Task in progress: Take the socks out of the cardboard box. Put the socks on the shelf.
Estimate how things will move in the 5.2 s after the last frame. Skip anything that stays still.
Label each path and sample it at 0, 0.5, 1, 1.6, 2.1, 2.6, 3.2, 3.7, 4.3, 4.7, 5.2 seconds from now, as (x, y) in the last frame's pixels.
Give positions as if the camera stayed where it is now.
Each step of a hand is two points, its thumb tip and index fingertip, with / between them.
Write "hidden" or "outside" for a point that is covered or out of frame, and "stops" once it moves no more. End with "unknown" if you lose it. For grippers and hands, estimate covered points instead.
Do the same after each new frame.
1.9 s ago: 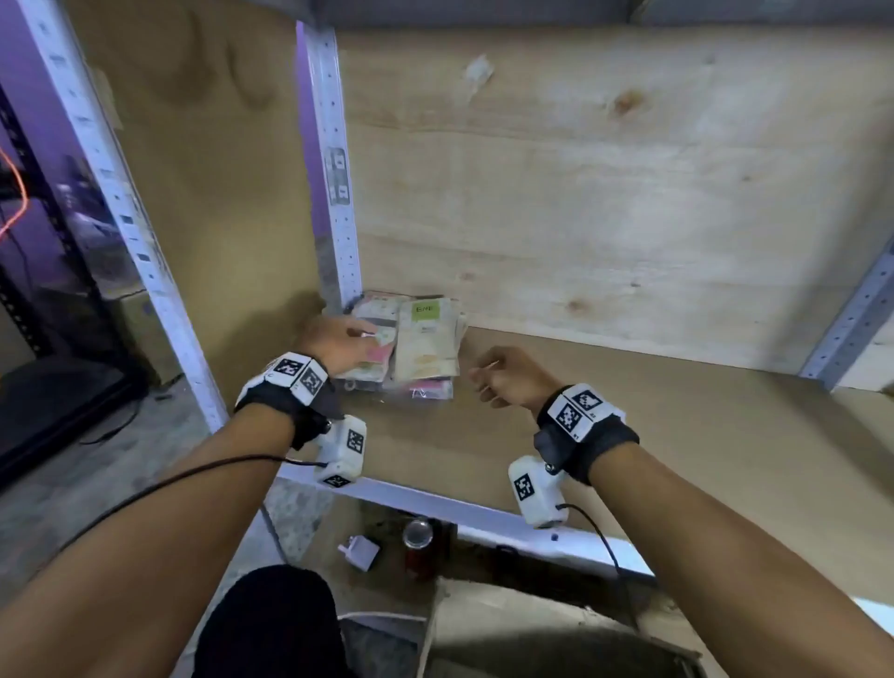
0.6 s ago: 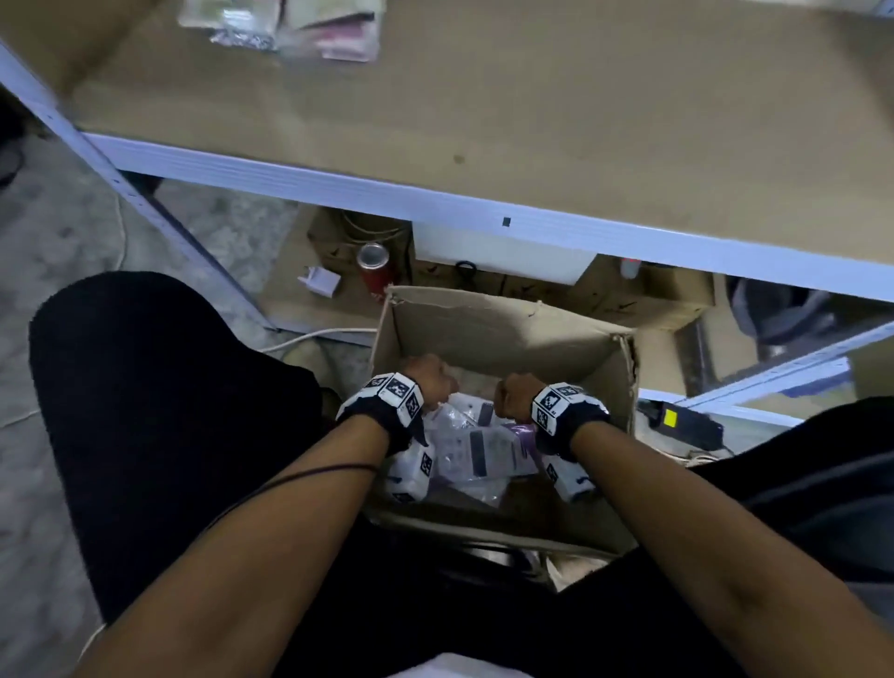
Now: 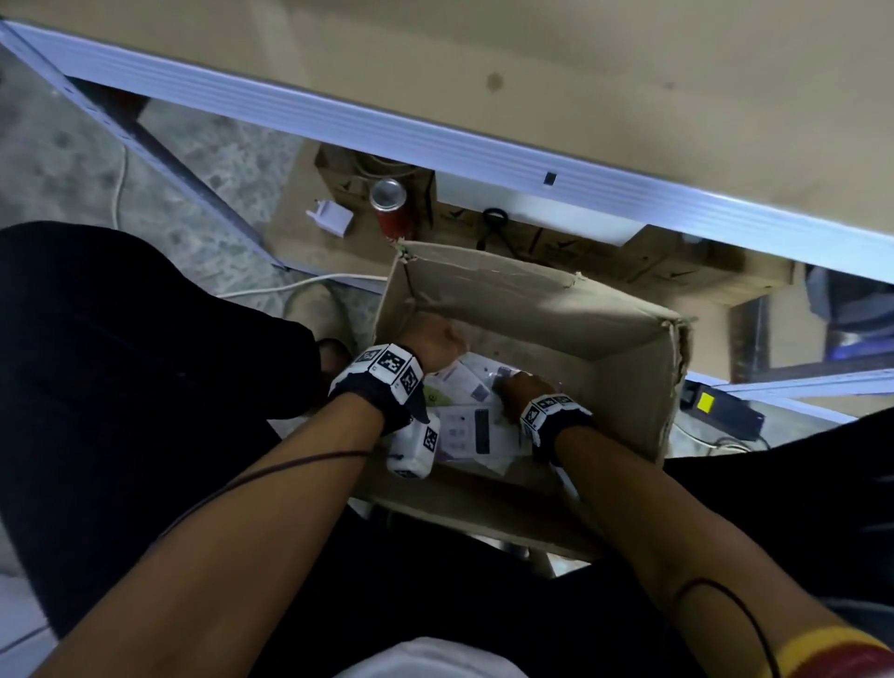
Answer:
purple packet of beige socks: (475, 433) (465, 431) (470, 439) (501, 436) (491, 441) (495, 443) (499, 444) (495, 468) (507, 570) (581, 642) outside
pink and white sock packet bundle: (472, 380) (472, 380) (472, 380) (514, 381) (509, 383) (511, 392) (510, 402) (502, 411) (501, 480) (555, 597) hidden
left hand: (459, 345)/(461, 350) (457, 346)/(458, 349) (460, 333)/(458, 349) (473, 385)/(494, 374) (475, 360)/(476, 350) (484, 378)/(482, 364) (494, 394)/(489, 384) (489, 373)/(489, 377) (510, 349)/(499, 335) (591, 214)/(576, 200) outside

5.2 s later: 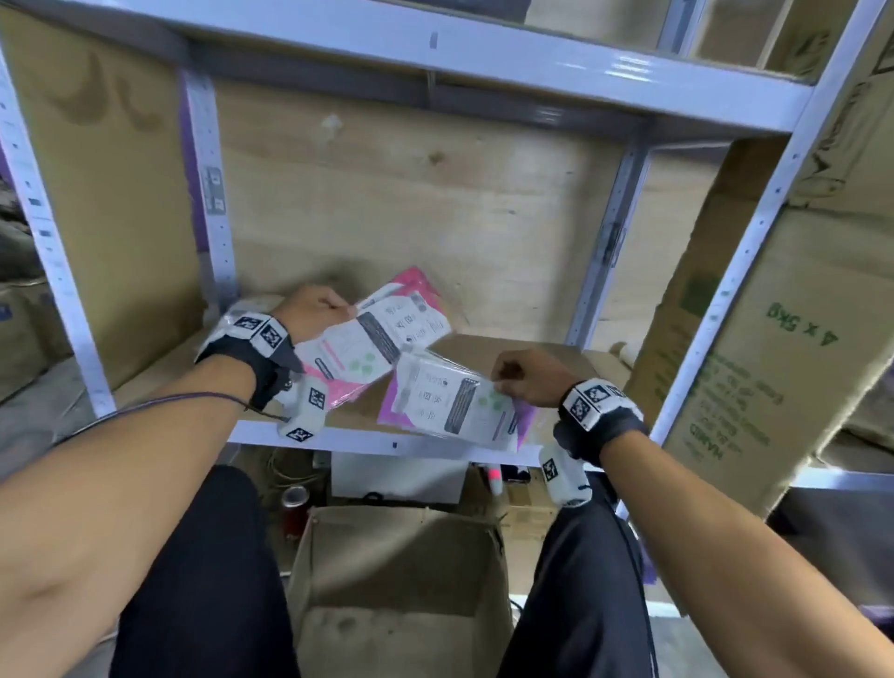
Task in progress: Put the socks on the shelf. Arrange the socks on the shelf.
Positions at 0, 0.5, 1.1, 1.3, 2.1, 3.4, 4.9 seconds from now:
purple packet of beige socks: (457, 401) (431, 347) (325, 312) (309, 310) (307, 323) (461, 335) (449, 370)
pink and white sock packet bundle: (370, 340) (341, 338) (250, 323) (243, 334) (251, 321) (235, 323) (235, 323)
left hand: (355, 314)/(348, 316) (312, 322)/(316, 331) (226, 300)/(222, 312) (219, 313)/(213, 321) (254, 299)/(240, 288) (457, 316)/(454, 318) (399, 329)/(405, 330)
right hand: (499, 385)/(496, 382) (460, 357)/(462, 357) (348, 323)/(346, 322) (331, 321)/(333, 321) (327, 345)/(341, 347) (474, 337)/(485, 344) (473, 379)/(471, 376)

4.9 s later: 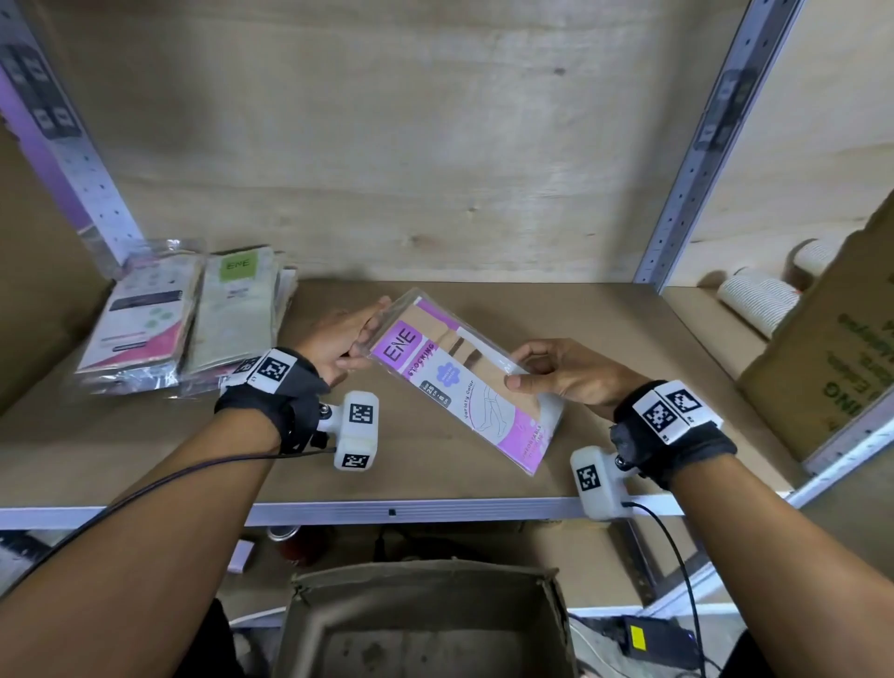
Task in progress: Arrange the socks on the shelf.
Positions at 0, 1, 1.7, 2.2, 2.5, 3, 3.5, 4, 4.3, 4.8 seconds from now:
purple packet of beige socks: (468, 380) (520, 361) (568, 347) (618, 335) (623, 335) (620, 327) stops
green packet of white socks: (233, 308) (233, 308) (233, 308) (233, 308) (233, 308) (233, 308) (233, 308) (245, 308) (268, 316) (382, 308)
left hand: (383, 308)/(391, 310) (489, 356)/(466, 345) (563, 349)/(547, 330) (619, 339)/(599, 322) (621, 337)/(606, 323) (485, 314)/(483, 317) (245, 290)/(251, 304) (156, 323)/(160, 334) (194, 303)/(197, 308) (336, 248)/(328, 271)
right hand: (508, 385)/(504, 374) (549, 375)/(557, 371) (596, 363)/(601, 351) (652, 349)/(659, 336) (652, 349)/(660, 338) (584, 343)/(577, 339) (374, 342)/(369, 344) (241, 340)/(265, 332) (294, 339)/(312, 329) (420, 344)/(422, 332)

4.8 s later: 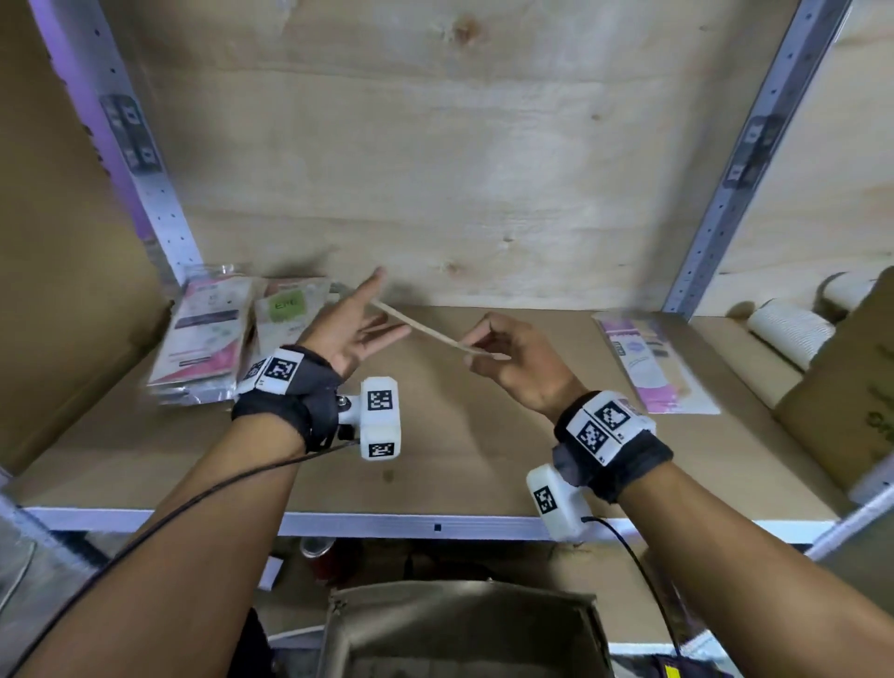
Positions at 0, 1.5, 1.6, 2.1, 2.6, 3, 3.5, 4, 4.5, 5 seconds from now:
green packet of white socks: (426, 330) (566, 362) (567, 363) (569, 375) (573, 359) (577, 360) (566, 347) stops
green packet of beige socks: (289, 316) (289, 316) (289, 316) (289, 316) (289, 316) (289, 316) (289, 316) (289, 316) (303, 347) (341, 329)
left hand: (393, 274)/(380, 295) (540, 384)/(531, 371) (539, 384)/(530, 371) (550, 385)/(528, 365) (556, 369)/(538, 354) (561, 369)/(545, 355) (466, 335)/(468, 328) (281, 316)/(280, 305) (237, 344)/(240, 338) (336, 300)/(338, 329)
right hand: (467, 364)/(469, 354) (592, 395)/(600, 386) (593, 393)/(605, 387) (597, 394)/(606, 392) (597, 382)/(602, 373) (601, 381)/(606, 371) (566, 370)/(563, 362) (379, 358)/(375, 353) (308, 370)/(331, 361) (387, 351)/(376, 337)

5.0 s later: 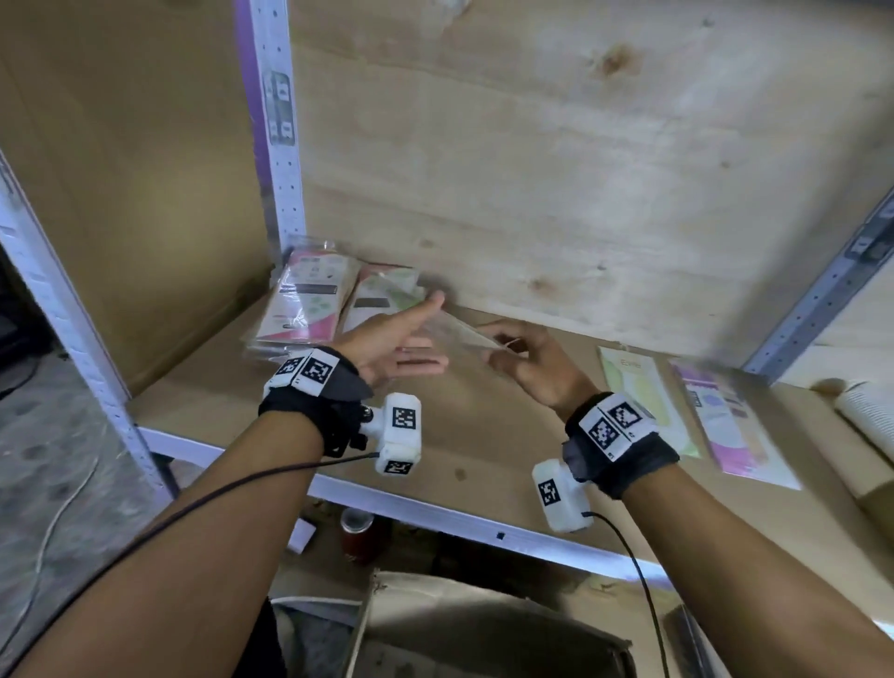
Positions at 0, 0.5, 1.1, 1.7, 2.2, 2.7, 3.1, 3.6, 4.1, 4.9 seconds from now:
green packet of beige socks: (440, 324) (507, 364) (571, 403) (572, 407) (570, 380) (591, 363) (617, 356) (661, 376) (657, 397) (665, 399)
left hand: (449, 298)/(434, 323) (494, 337)/(490, 332) (534, 325)/(527, 345) (523, 327)/(523, 347) (548, 371)/(552, 365) (558, 363)/(559, 368) (582, 392)/(584, 384) (637, 405)/(623, 393) (622, 422)/(614, 412) (636, 421)/(614, 401)
right hand: (481, 355)/(472, 339) (559, 373)/(561, 351) (621, 426)/(613, 401) (633, 424)/(631, 416) (611, 410)/(617, 405) (619, 390)/(622, 394) (641, 400)/(650, 395) (680, 416)/(692, 412) (682, 432)/(698, 422) (684, 425)/(699, 417)

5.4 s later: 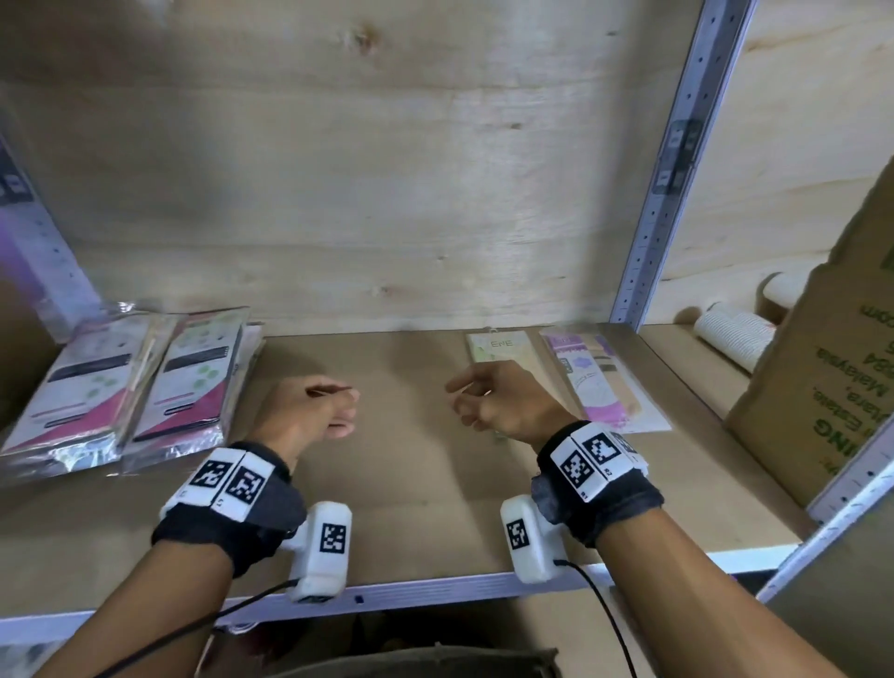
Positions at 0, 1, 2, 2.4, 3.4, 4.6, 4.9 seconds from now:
pink packet of black socks: (191, 373) (192, 374) (398, 376) (415, 351) (378, 436) (386, 390) (386, 379)
left hand: (356, 395)/(353, 391) (76, 389)/(73, 390) (362, 384)/(355, 383) (401, 364)/(408, 354) (286, 358)/(289, 381) (272, 341)/(326, 381) (390, 421)/(392, 410)
right hand: (461, 407)/(453, 394) (198, 413)/(218, 398) (446, 340)/(428, 358) (471, 337)/(462, 363) (420, 431)/(406, 423) (445, 405)/(427, 398) (428, 402)/(421, 393)

